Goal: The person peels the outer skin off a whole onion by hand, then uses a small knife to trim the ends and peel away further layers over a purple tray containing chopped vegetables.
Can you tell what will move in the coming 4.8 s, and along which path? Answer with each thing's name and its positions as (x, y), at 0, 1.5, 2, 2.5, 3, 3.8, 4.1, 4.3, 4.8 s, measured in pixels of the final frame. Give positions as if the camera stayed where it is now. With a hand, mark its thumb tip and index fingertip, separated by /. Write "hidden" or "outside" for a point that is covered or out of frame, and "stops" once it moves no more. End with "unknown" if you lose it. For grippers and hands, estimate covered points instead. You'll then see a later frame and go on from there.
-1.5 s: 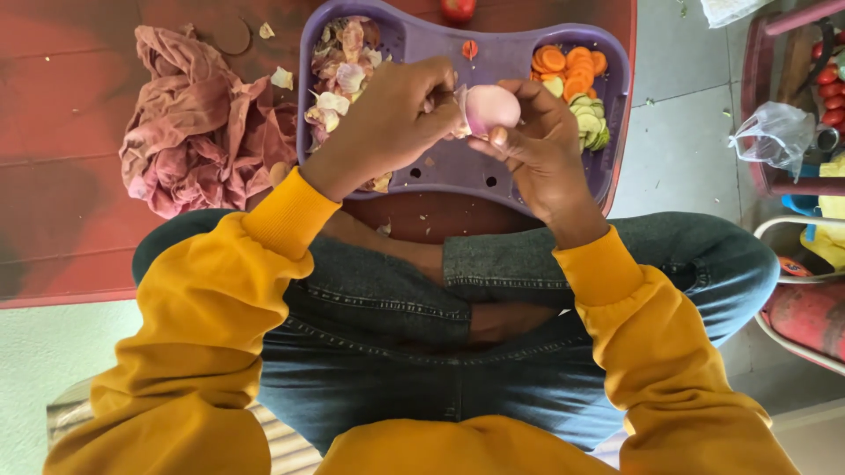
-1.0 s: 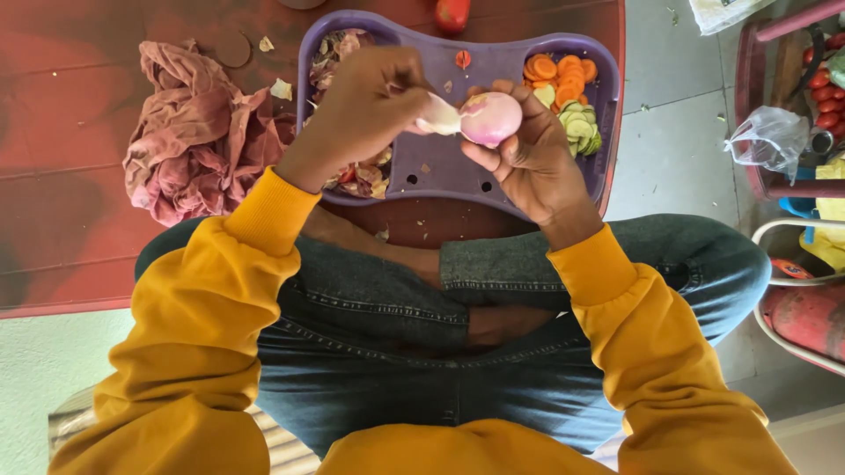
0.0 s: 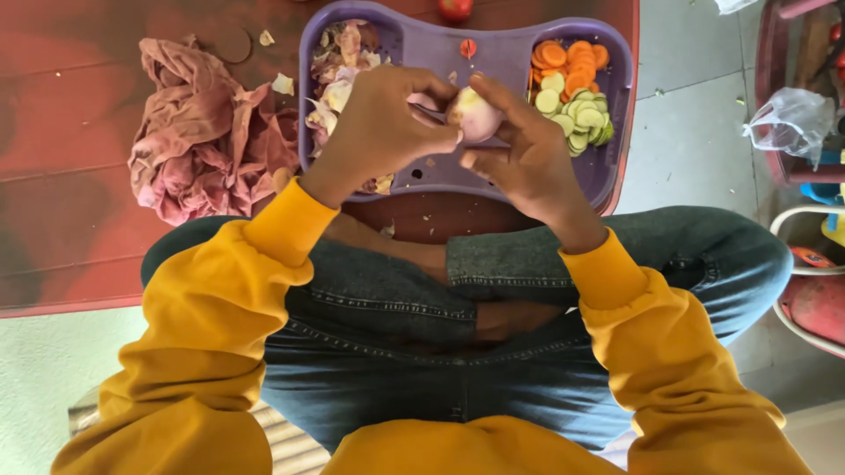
red onion: (475, 115) (481, 122) (503, 100) (474, 116) (477, 121) (472, 123) (476, 121) (484, 118) (493, 121)
left hand: (456, 135)/(457, 104) (448, 125)/(465, 100) (408, 95)/(408, 66) (466, 127)/(462, 93) (456, 129)/(461, 120) (461, 134)/(460, 118) (445, 116)/(465, 105) (462, 116)/(471, 92) (384, 105)/(379, 92)
right hand: (464, 156)/(472, 84) (463, 155)/(474, 88) (530, 105)/(489, 72) (508, 102)/(461, 110) (505, 107)/(464, 114) (498, 112)/(461, 116) (503, 109)/(466, 114) (514, 102)/(477, 98) (527, 88)/(474, 91)

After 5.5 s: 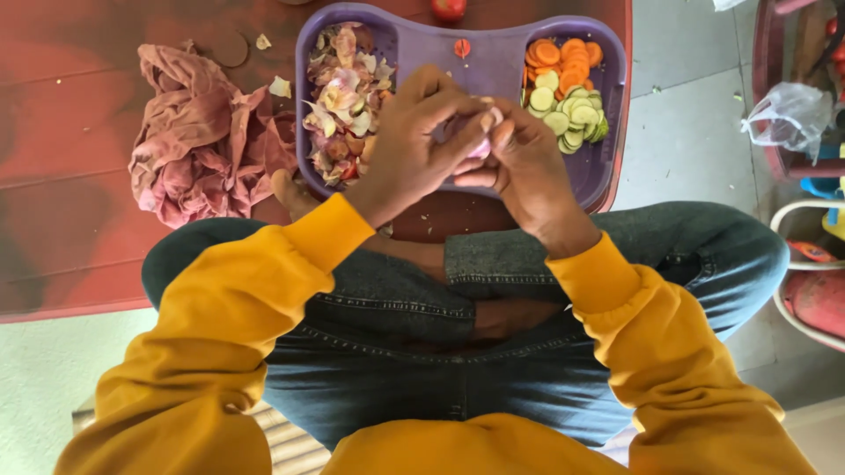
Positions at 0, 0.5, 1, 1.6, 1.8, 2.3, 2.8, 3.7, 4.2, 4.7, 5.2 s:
red onion: (473, 137) (477, 135) (455, 105) (457, 118) (457, 119) (461, 119) (464, 123) (467, 121) (467, 103) (443, 95) outside
small knife: hidden hidden hidden (504, 108) (506, 101) (497, 107) (490, 112) hidden hidden (498, 92) (518, 90)
left hand: (490, 121)/(477, 110) (429, 64)/(446, 33) (464, 140)/(469, 82) (457, 145)/(463, 92) (457, 150)/(461, 98) (455, 142)/(466, 93) (455, 145)/(469, 96) (460, 149)/(467, 102) (463, 125)/(483, 81) (458, 126)/(458, 64) outside
right hand: (498, 127)/(468, 108) (519, 108)/(466, 131) (490, 146)/(514, 153) (494, 157)/(503, 174) (485, 166)/(497, 180) (484, 192)/(489, 192) (479, 198)/(483, 199) (464, 202)/(465, 207) (531, 164)/(541, 166) (469, 177)/(477, 187) (474, 152)/(476, 122)

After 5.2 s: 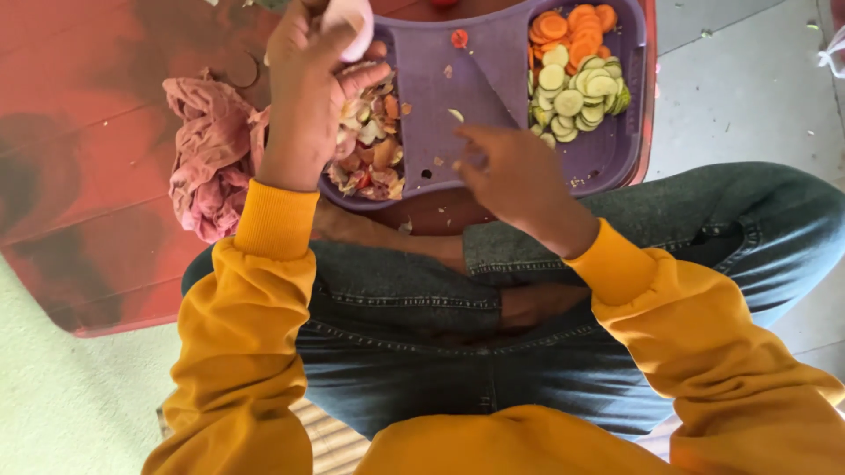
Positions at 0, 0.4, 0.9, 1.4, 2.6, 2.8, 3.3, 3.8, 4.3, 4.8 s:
red onion: (347, 26) (451, 93) (452, 88) (449, 90) (444, 84) (445, 80) stops
small knife: (494, 90) (503, 82) (466, 83) (448, 92) (445, 89) (453, 100) (447, 81) (457, 91) (459, 80) (453, 74)
left hand: (354, 28)/outside (458, 120)/(447, 65) (448, 113)/(440, 61) (450, 102)/(439, 67) (438, 92)/(434, 76) (442, 89)/(436, 76) (434, 87)/(430, 70) (440, 84)/(435, 73) (440, 86)/(434, 58) (438, 88)/(431, 63)
right hand: (458, 158)/(458, 127) (508, 144)/(531, 138) (494, 118)/(512, 134) (468, 141)/(481, 153) (465, 138)/(486, 157) (460, 144)/(473, 154) (467, 135)/(477, 141) (475, 140)/(490, 150) (485, 129)/(495, 129) (482, 125)/(494, 125)

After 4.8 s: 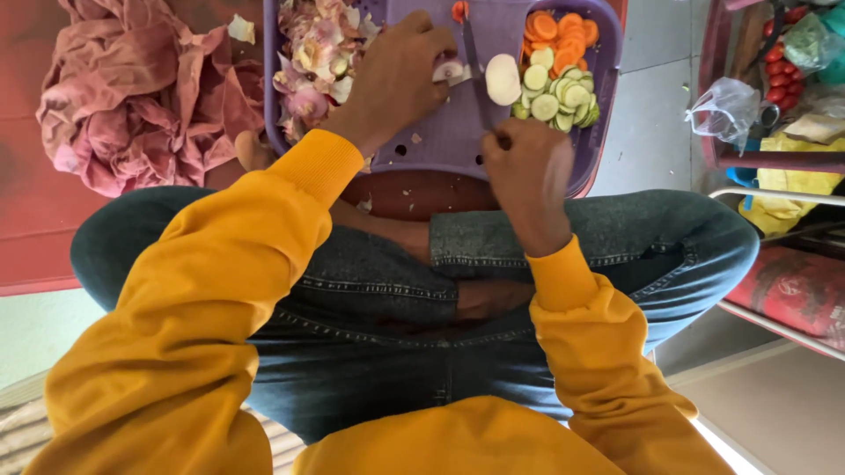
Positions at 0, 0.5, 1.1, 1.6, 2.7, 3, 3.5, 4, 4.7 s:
red onion: (450, 71) (449, 72) (452, 73) (453, 77) (455, 77) (451, 74) (459, 65) (468, 66) (467, 71)
small knife: (475, 74) (463, 84) (466, 86) (463, 91) (464, 76) (458, 76) (456, 75) (461, 74) (458, 92)
right hand: (487, 133)/(496, 137) (463, 142)/(472, 150) (468, 139)/(479, 149) (458, 140)/(468, 150) (463, 127)/(472, 137) (459, 129)/(470, 139) (449, 130)/(460, 141) (453, 128)/(461, 138) (450, 135)/(459, 145)

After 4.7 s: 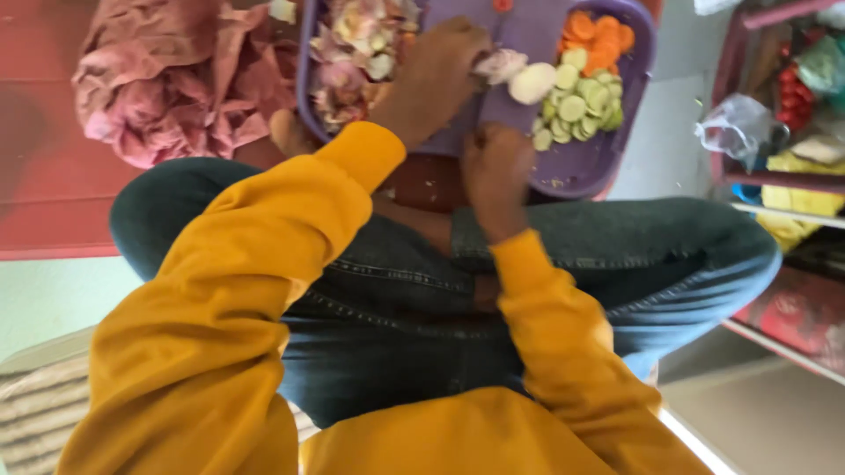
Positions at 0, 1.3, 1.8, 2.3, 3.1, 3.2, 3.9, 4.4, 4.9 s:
red onion: (496, 66) (491, 76) (490, 79) (496, 77) (478, 81) (477, 76) (495, 74) stops
small knife: (483, 86) (486, 74) (484, 74) (484, 69) (469, 71) (474, 57) (482, 65) (491, 53) (489, 58)
left hand: (477, 71)/(479, 55) (465, 64)/(477, 58) (463, 66)/(477, 64) (468, 68)/(475, 69) (453, 60)/(462, 48) (453, 60)/(463, 47) (471, 52)/(477, 41) (473, 77)/(482, 40) (471, 77)/(475, 50)
right hand: (471, 129)/(479, 140) (474, 129)/(482, 136) (468, 130)/(476, 140) (462, 122)/(470, 135) (459, 120)/(468, 127) (467, 114)/(474, 123) (466, 120)/(473, 126) (493, 104)/(502, 117) (482, 117)/(490, 129)

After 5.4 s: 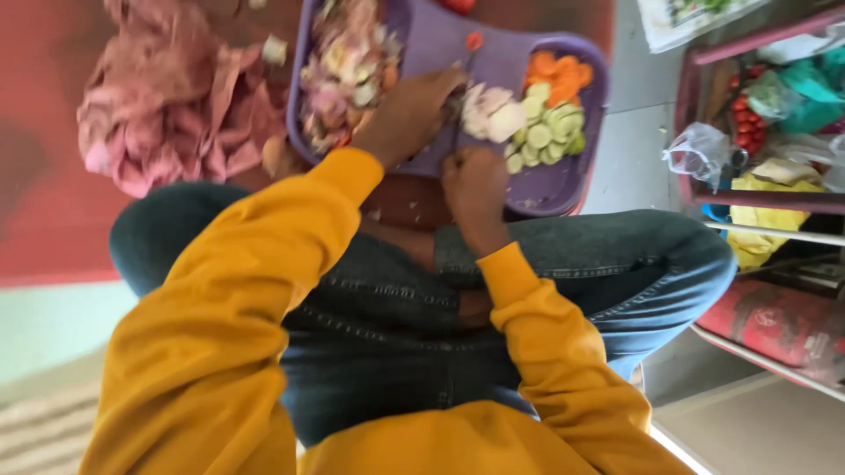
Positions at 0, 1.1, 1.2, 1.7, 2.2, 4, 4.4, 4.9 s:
red onion: (478, 108) hidden hidden (532, 120) (451, 114) (491, 188) stops
onion half: (506, 121) (514, 139) (511, 138) (496, 62) outside hidden (381, 91) (383, 89)
small knife: (462, 108) (528, 88) (520, 92) (522, 84) (489, 102) stops
left hand: (452, 107)/(457, 87) (494, 167)/(513, 117) (495, 166)/(514, 118) (492, 102)/(485, 38) (385, 24)/outside (376, 64)/(388, 74) stops
right hand: (448, 157)/(453, 166) (566, 107)/(569, 110) (561, 111)/(565, 115) (560, 120)/(559, 117) (439, 140)/(457, 82) (517, 187)/(506, 176) (509, 201)/(510, 179) (513, 183)/(511, 170)

